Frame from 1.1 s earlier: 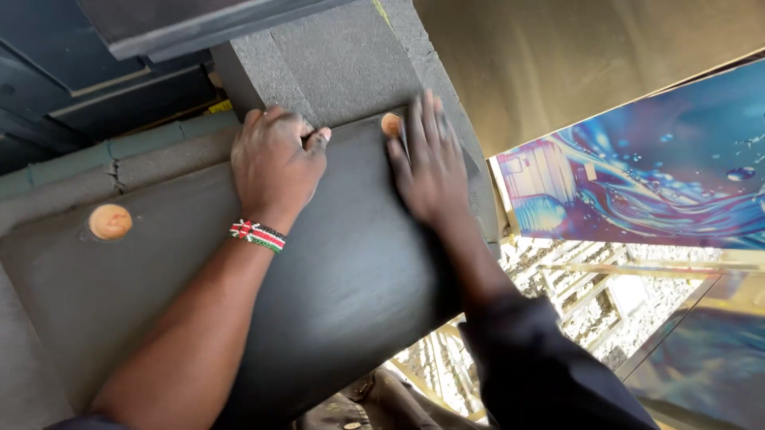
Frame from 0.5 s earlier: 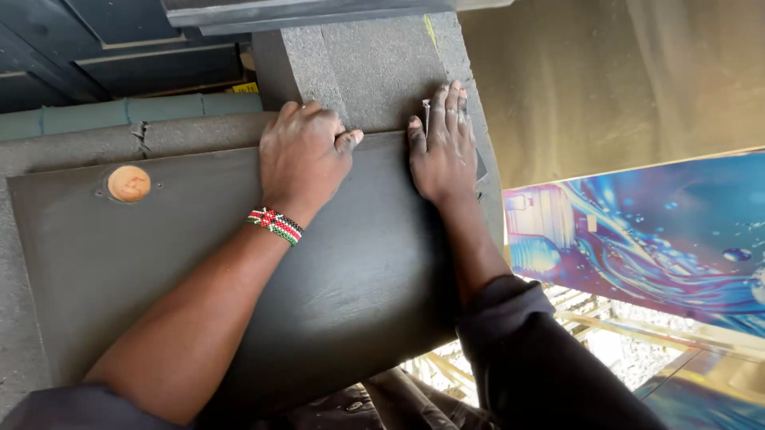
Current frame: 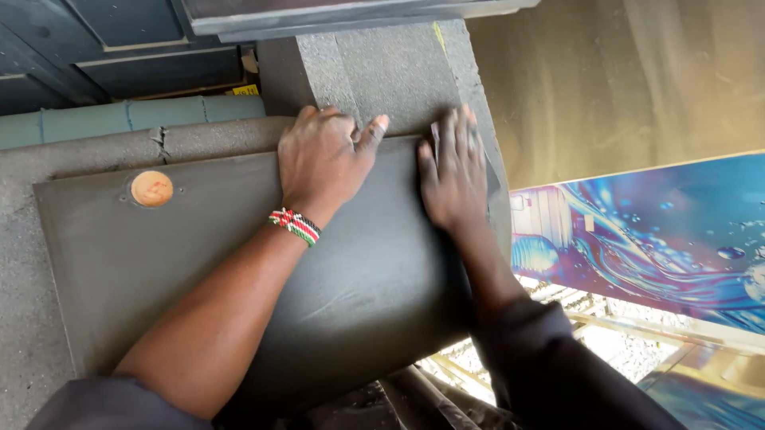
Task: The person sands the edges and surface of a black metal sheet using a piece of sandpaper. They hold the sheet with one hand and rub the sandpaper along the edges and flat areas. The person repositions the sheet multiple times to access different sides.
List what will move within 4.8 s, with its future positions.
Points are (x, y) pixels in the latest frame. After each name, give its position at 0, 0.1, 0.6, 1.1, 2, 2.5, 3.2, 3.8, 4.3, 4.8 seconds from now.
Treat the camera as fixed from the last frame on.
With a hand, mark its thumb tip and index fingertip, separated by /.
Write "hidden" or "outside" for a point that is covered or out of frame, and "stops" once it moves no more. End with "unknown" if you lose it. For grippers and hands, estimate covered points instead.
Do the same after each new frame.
piece of dark sandpaper: (460, 164) (464, 167) (467, 169) (475, 221) (398, 199) (388, 200) (356, 228) (470, 259) (476, 283) (475, 253)
left hand: (381, 129)/(355, 151) (381, 127)/(353, 151) (390, 129)/(357, 149) (386, 108)/(353, 157) (344, 58)/(358, 146) (327, 52)/(352, 144) (354, 69)/(352, 148) (399, 156)/(401, 136) (400, 166)/(396, 137) (393, 166)/(391, 139)
right hand: (421, 158)/(453, 124) (424, 158)/(452, 123) (429, 157)/(456, 125) (435, 215)/(468, 183) (382, 205)/(377, 156) (362, 214)/(354, 171) (324, 238)/(326, 189) (442, 250)/(461, 214) (457, 280)/(470, 247) (438, 245)/(467, 209)

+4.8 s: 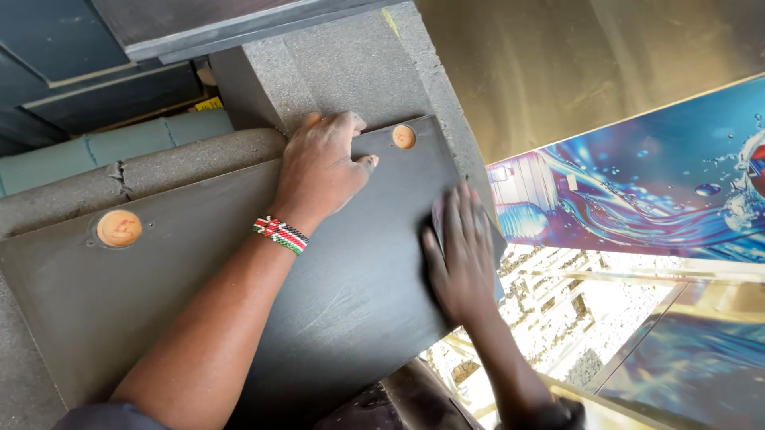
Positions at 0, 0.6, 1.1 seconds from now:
piece of dark sandpaper: (464, 233) (451, 210) (426, 127)
right hand: (427, 231)/(450, 190) (412, 206)/(436, 165) (376, 128)/(402, 89)

